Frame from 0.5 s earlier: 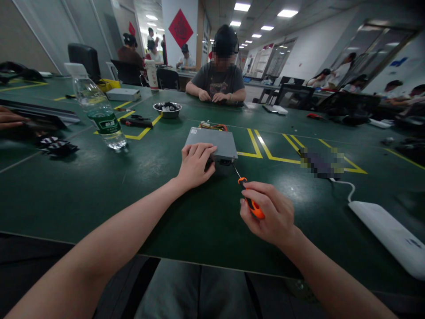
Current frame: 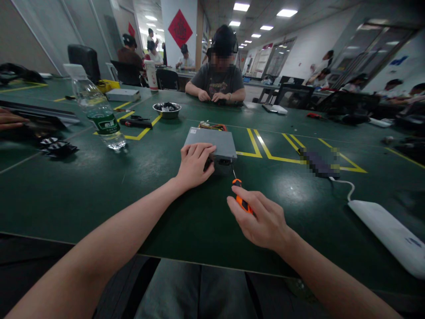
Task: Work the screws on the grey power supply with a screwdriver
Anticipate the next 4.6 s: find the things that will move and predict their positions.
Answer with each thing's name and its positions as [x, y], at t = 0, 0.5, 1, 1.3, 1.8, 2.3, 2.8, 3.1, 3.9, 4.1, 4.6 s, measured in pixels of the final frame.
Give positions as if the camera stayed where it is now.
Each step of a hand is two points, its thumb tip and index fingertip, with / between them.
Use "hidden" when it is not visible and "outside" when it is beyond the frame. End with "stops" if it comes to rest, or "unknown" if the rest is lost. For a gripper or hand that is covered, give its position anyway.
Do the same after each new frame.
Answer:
right hand: [236, 210]/[228, 202] [240, 208]/[227, 198] [238, 207]/[229, 199] [236, 208]/[237, 199] [233, 214]/[233, 200] [229, 222]/[233, 202] [235, 206]/[234, 204] [237, 203]/[232, 199] [238, 203]/[234, 195] stops

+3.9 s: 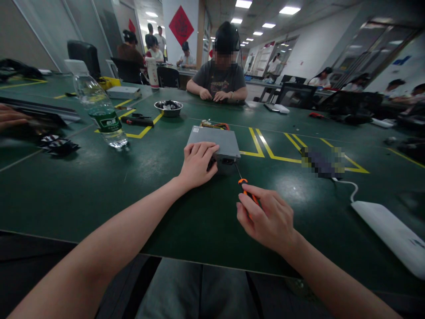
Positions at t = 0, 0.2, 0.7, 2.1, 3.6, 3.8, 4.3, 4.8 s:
orange and black screwdriver: [246, 189] [250, 188] [249, 188] [237, 189] [226, 181] [232, 185] [234, 189] [232, 196]
right hand: [241, 203]/[238, 195] [245, 201]/[240, 192] [244, 201]/[239, 194] [237, 203]/[231, 202] [233, 199]/[222, 188] [224, 201]/[229, 190] [239, 201]/[238, 198] [229, 193]/[229, 199]

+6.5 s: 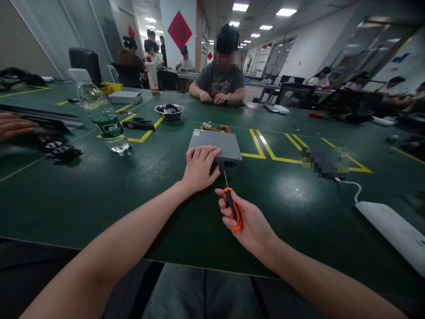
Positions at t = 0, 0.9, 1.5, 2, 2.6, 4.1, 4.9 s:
right hand: [230, 192]/[221, 192] [231, 192]/[229, 197] [232, 191]/[225, 194] [233, 191]/[227, 194] stops

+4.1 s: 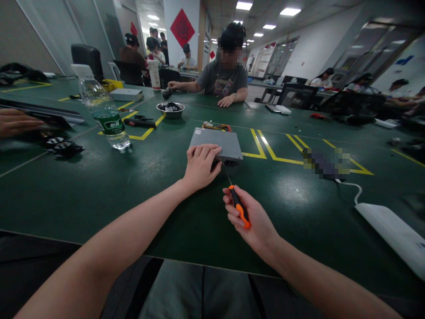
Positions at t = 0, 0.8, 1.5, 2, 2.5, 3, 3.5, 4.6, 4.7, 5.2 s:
orange and black screwdriver: [235, 198] [236, 197] [245, 200] stops
right hand: [234, 188]/[228, 192] [234, 188]/[229, 194] [244, 191]/[238, 197] [248, 192]/[242, 199] stops

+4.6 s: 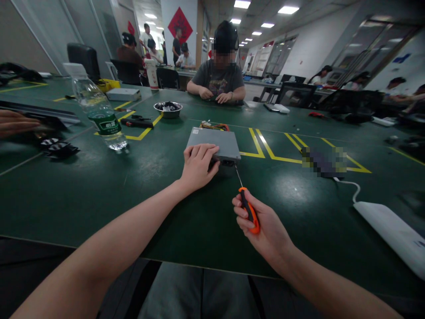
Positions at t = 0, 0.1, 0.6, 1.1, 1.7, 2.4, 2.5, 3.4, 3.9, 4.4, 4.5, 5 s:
orange and black screwdriver: [246, 199] [244, 199] [244, 200] [244, 200] [245, 199] [245, 199] [245, 199] [245, 199] [244, 199] [247, 198] [245, 200] [232, 198]
right hand: [243, 192]/[241, 196] [243, 192]/[237, 195] [243, 192]/[239, 196] [243, 192]/[238, 194] [244, 191]/[236, 192] [243, 191]/[239, 196] [243, 191]/[238, 195] [243, 190]/[239, 195] [244, 190]/[235, 193] [245, 190]/[240, 194] [244, 190]/[239, 197] [231, 187]/[225, 197]

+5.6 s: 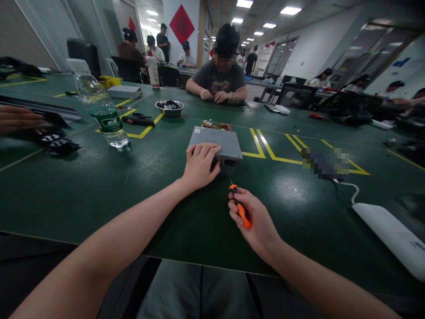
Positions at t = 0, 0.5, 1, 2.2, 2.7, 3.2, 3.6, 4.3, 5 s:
orange and black screwdriver: [236, 197] [244, 191] [228, 192] [236, 192] [234, 192] [236, 190] [235, 190] [242, 189] [238, 190]
right hand: [235, 193]/[235, 192] [241, 200]/[242, 186] [229, 220]/[218, 203] [231, 215]/[233, 204] [229, 214]/[231, 206] [237, 214]/[233, 203] [234, 210]/[229, 200] [237, 200]/[236, 197] [236, 200]/[228, 197]

